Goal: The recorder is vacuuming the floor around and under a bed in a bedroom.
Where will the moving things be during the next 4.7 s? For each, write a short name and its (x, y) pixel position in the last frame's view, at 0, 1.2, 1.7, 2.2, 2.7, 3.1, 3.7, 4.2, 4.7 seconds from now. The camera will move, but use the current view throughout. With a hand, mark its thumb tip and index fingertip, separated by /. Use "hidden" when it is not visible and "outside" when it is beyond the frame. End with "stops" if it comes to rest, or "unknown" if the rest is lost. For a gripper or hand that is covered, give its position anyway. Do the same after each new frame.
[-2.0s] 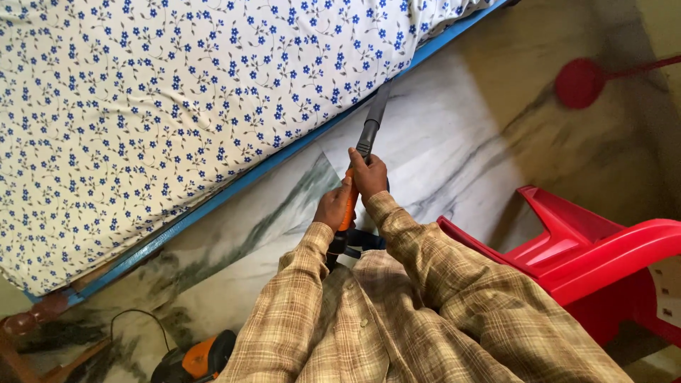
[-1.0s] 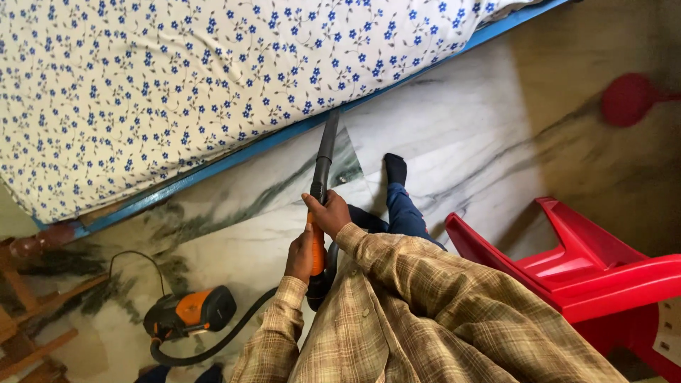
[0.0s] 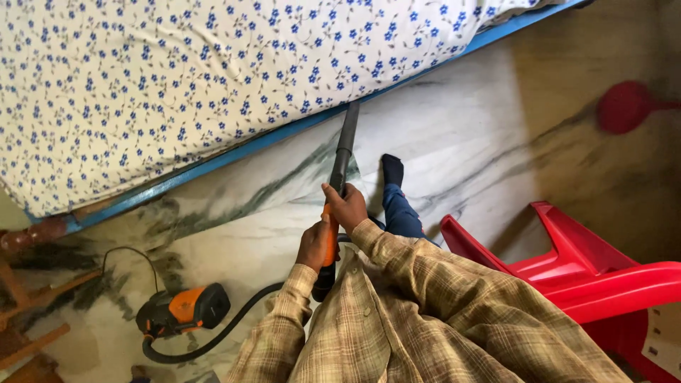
vacuum hose with orange handle and crevice nozzle: (330, 232) (409, 165) (406, 166) (421, 157) (453, 148) (465, 141) (489, 118) (488, 92) (523, 66)
left hand: (325, 216)/(335, 236) (415, 146)/(397, 173) (414, 142)/(405, 170) (433, 133)/(418, 164) (467, 120)/(451, 152) (474, 119)/(452, 150) (502, 90)/(475, 123) (506, 66)/(479, 100) (550, 38)/(509, 76)
right hand: (323, 185)/(330, 196) (430, 113)/(423, 127) (429, 112)/(420, 127) (443, 104)/(433, 118) (479, 91)/(468, 106) (495, 86)/(483, 102) (529, 57)/(516, 76) (523, 36)/(509, 58) (565, 11)/(547, 31)

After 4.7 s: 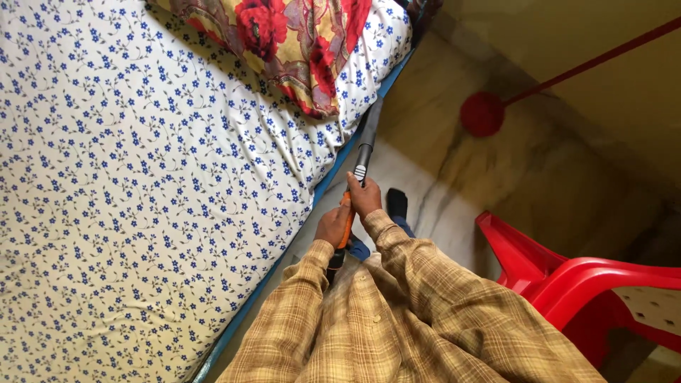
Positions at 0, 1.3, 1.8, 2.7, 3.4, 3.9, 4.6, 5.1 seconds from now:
vacuum hose with orange handle and crevice nozzle: (348, 219) (408, 168) (403, 153) (472, 130) (475, 129) (449, 138) (441, 137) (449, 123)
left hand: (347, 201)/(347, 225) (408, 150)/(400, 175) (405, 129)/(403, 158) (486, 121)/(476, 134) (488, 115)/(481, 135) (462, 127)/(454, 146) (450, 128)/(443, 142) (465, 115)/(457, 133)
right hand: (347, 174)/(349, 185) (408, 115)/(408, 129) (402, 104)/(401, 118) (462, 87)/(455, 102) (464, 85)/(464, 103) (441, 93)/(440, 112) (433, 94)/(436, 113) (442, 90)/(442, 108)

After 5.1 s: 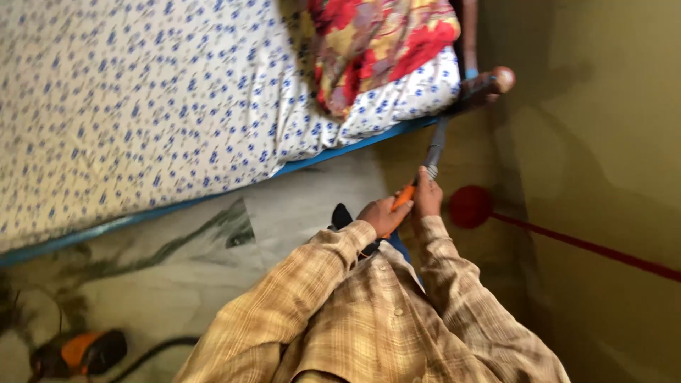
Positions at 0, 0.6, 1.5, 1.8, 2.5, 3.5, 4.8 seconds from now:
vacuum hose with orange handle and crevice nozzle: (403, 199) (406, 200) (403, 204) (402, 202) (416, 219) (484, 168) (457, 198)
left hand: (411, 205)/(401, 212) (412, 206)/(397, 211) (410, 210)/(396, 219) (409, 208)/(394, 217) (428, 224)/(415, 224) (479, 192)/(459, 180) (465, 226)/(449, 225)
right hand: (422, 169)/(413, 183) (426, 169)/(417, 182) (423, 175)/(416, 186) (421, 171)/(413, 186) (437, 186)/(425, 198) (515, 139)/(496, 151) (447, 160)/(451, 173)

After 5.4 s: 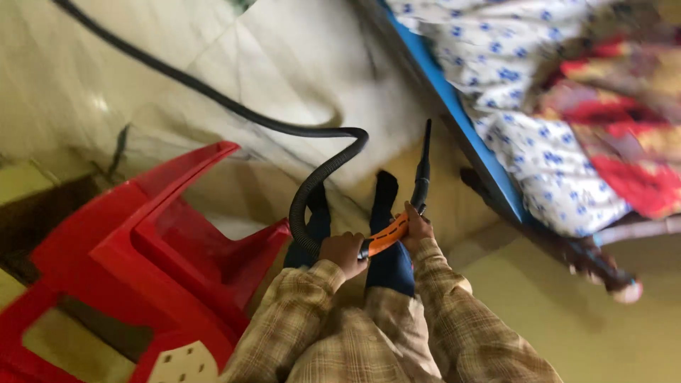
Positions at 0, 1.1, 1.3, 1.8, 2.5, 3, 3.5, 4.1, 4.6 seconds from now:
vacuum hose with orange handle and crevice nozzle: (388, 234) (326, 97) (309, 75) (325, 83) (351, 165) (289, 95) (214, 11) outside outside
left hand: (365, 258)/(358, 243) (312, 127)/(302, 116) (301, 110)/(288, 99) (315, 117)/(301, 103) (346, 193)/(334, 186) (282, 125)/(270, 122) (234, 103)/(214, 86) outside outside
right hand: (409, 205)/(406, 211) (334, 60)/(335, 67) (313, 33)/(315, 43) (336, 45)/(333, 51) (355, 128)/(357, 135) (287, 40)/(293, 46) outside outside outside

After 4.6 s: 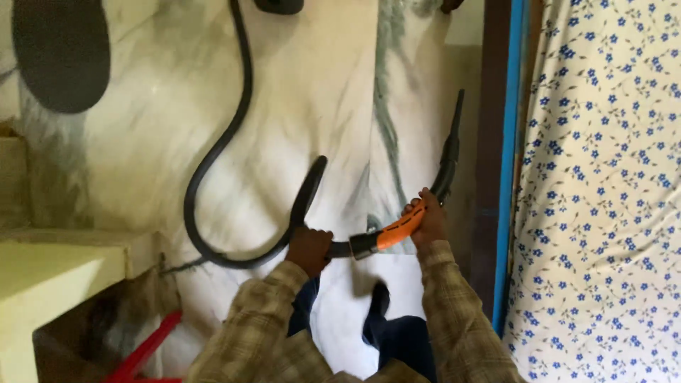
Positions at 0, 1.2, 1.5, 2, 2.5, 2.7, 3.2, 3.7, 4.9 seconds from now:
vacuum hose with orange handle and crevice nozzle: (401, 227) (421, 135) (422, 137) (406, 129) (414, 145) (417, 154) (420, 194) (401, 222) (381, 257)
left hand: (331, 254)/(328, 246) (384, 159)/(384, 132) (387, 157)/(389, 139) (378, 157)/(379, 133) (383, 157)/(382, 138) (386, 164)/(387, 145) (391, 190)/(395, 177) (379, 208)/(388, 195) (370, 198)/(375, 181)
right hand: (424, 190)/(422, 196) (441, 111)/(438, 113) (441, 113)/(440, 115) (423, 102)/(422, 106) (437, 129)/(435, 132) (441, 140)/(437, 144) (446, 191)/(441, 192) (424, 229)/(420, 229) (412, 281)/(406, 280)

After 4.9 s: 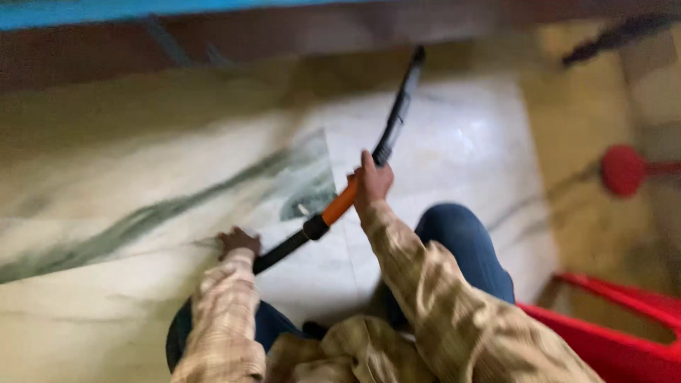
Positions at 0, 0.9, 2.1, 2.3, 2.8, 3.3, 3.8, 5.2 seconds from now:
vacuum hose with orange handle and crevice nozzle: (343, 201) (504, 143) (577, 107) (617, 101) (655, 73) outside (628, 76) (560, 86)
left hand: (257, 234)/(230, 230) (405, 214)/(397, 197) (455, 151)/(454, 121) (472, 148)/(476, 118) (495, 142)/(500, 110) (510, 134)/(511, 103) (487, 142)/(489, 111) (538, 105)/(512, 93)
right hand: (366, 152)/(367, 161) (542, 100)/(534, 113) (622, 88)/(603, 89) (676, 77)/(654, 75) outside outside outside/(670, 45) (611, 54)/(600, 59)

